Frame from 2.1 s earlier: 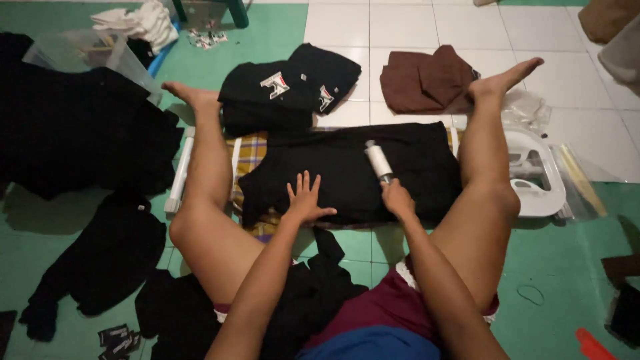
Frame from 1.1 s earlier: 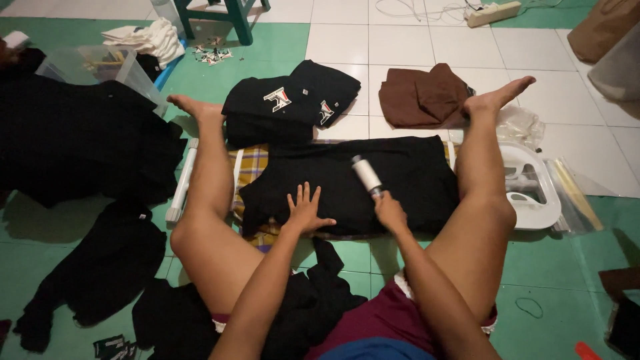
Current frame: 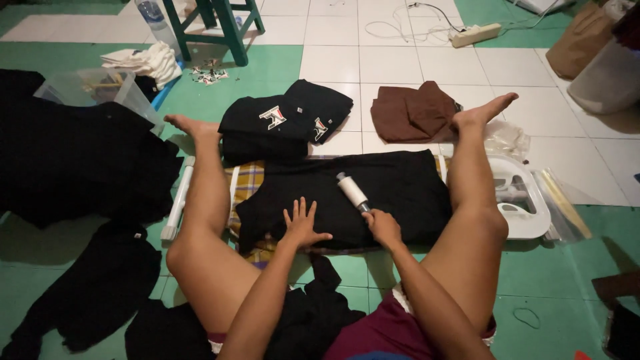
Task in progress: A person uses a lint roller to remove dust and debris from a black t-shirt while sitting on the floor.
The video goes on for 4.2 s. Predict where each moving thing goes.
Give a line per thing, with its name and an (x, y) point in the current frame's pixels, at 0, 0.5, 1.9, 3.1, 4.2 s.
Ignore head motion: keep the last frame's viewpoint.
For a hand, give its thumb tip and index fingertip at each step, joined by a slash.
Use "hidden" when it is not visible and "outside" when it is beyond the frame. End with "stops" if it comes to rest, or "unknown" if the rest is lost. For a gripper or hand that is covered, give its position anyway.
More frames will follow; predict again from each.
white lint roller: (353, 192) (398, 176) (341, 209) (381, 214) (362, 208)
left hand: (333, 238)/(314, 203) (332, 238)/(314, 203) (322, 201)/(314, 198) (368, 232)/(367, 242) (341, 212)/(341, 222)
right hand: (363, 211)/(367, 219) (401, 197)/(397, 205) (361, 210)/(360, 221) (396, 192)/(388, 198) (378, 194)/(375, 190)

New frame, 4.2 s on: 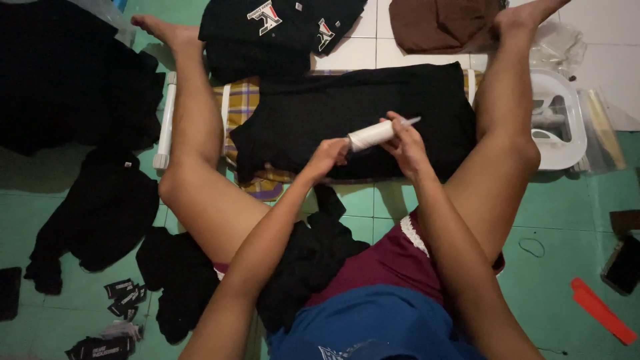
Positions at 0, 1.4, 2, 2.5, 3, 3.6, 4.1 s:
white lint roller: (372, 135) (409, 105) (393, 100) (363, 127) (422, 103) (354, 134) (433, 108)
left hand: (347, 140)/(347, 151) (313, 107)/(303, 89) (313, 124)/(290, 91) (324, 153)/(304, 119) (320, 162)/(308, 132) stops
right hand: (393, 119)/(389, 114) (408, 128)/(417, 128) (397, 129)/(401, 124) (374, 150)/(382, 144) (419, 126)/(428, 125) (367, 158)/(375, 146) (430, 127)/(433, 130)

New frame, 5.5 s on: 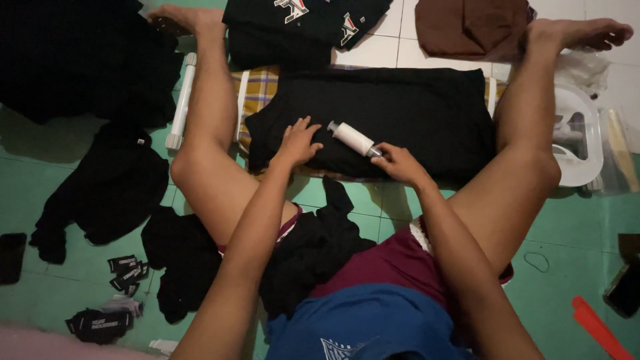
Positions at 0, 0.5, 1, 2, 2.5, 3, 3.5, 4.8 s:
white lint roller: (354, 139) (405, 110) (366, 136) (399, 115) (353, 148) (430, 110) (360, 138) (360, 142)
right hand: (372, 159)/(370, 151) (409, 138)/(417, 136) (385, 155)/(387, 145) (404, 142)/(412, 135) (373, 167)/(374, 158) (422, 135)/(433, 134) (377, 161)/(379, 151) (375, 164)/(376, 158)

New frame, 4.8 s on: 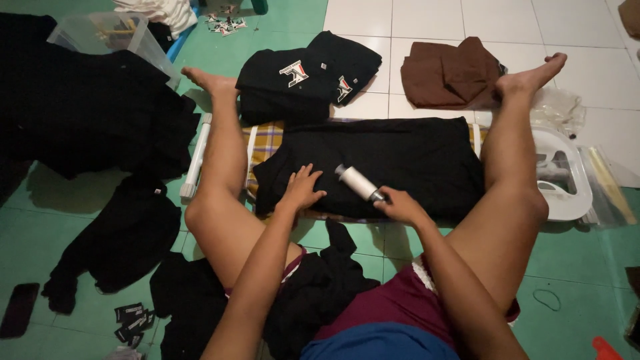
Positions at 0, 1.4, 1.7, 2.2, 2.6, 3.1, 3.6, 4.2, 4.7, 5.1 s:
white lint roller: (360, 184) (357, 186) (395, 160) (455, 141) (358, 184) (421, 156) (409, 143) (398, 160) (461, 140) (369, 174)
right hand: (375, 203)/(376, 197) (373, 203)/(372, 197) (399, 182)/(406, 177) (445, 164)/(453, 163) (373, 205)/(377, 198) (418, 177)/(428, 179) (410, 172)/(419, 166) (405, 181)/(410, 181) (450, 163)/(456, 164) (381, 197)/(387, 188)

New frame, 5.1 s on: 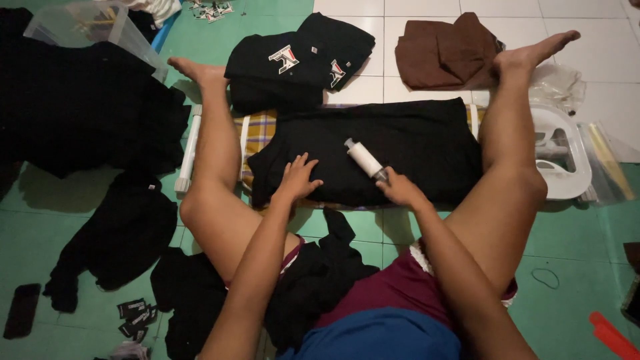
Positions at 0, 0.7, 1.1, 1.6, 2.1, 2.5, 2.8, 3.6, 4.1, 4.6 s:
white lint roller: (365, 160) (441, 136) (418, 124) (368, 157) (440, 132) (379, 132) (352, 157) (430, 122) (361, 150) (419, 131)
left hand: (321, 182)/(317, 162) (321, 183)/(317, 161) (321, 182)/(317, 161) (322, 181)/(318, 160) (329, 152)/(330, 137) (159, 53)/(174, 53) (162, 63)/(175, 69) (172, 68)/(179, 71) (170, 59)/(179, 68) (312, 146)/(309, 146)
right hand: (378, 183)/(384, 174) (434, 156)/(441, 159) (415, 152)/(422, 145) (382, 176)/(388, 174) (434, 150)/(441, 156) (389, 155)/(395, 151) (365, 175)/(373, 170) (427, 144)/(429, 146) (371, 168)/(381, 169) (414, 150)/(425, 157)

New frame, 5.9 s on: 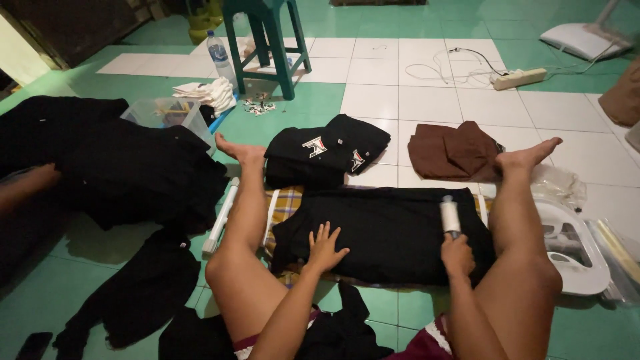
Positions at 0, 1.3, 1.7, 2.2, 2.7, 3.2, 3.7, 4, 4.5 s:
white lint roller: (450, 217) (445, 216) (436, 203) (378, 232) (420, 216) (442, 201) (390, 227) (439, 217) (439, 203)
right hand: (446, 234)/(457, 241) (442, 233)/(451, 240) (433, 226)/(439, 225) (389, 252)/(395, 249) (423, 237)/(432, 239) (435, 225)/(441, 225) (399, 245)/(405, 245) (436, 234)/(444, 240) (433, 224)/(438, 226)

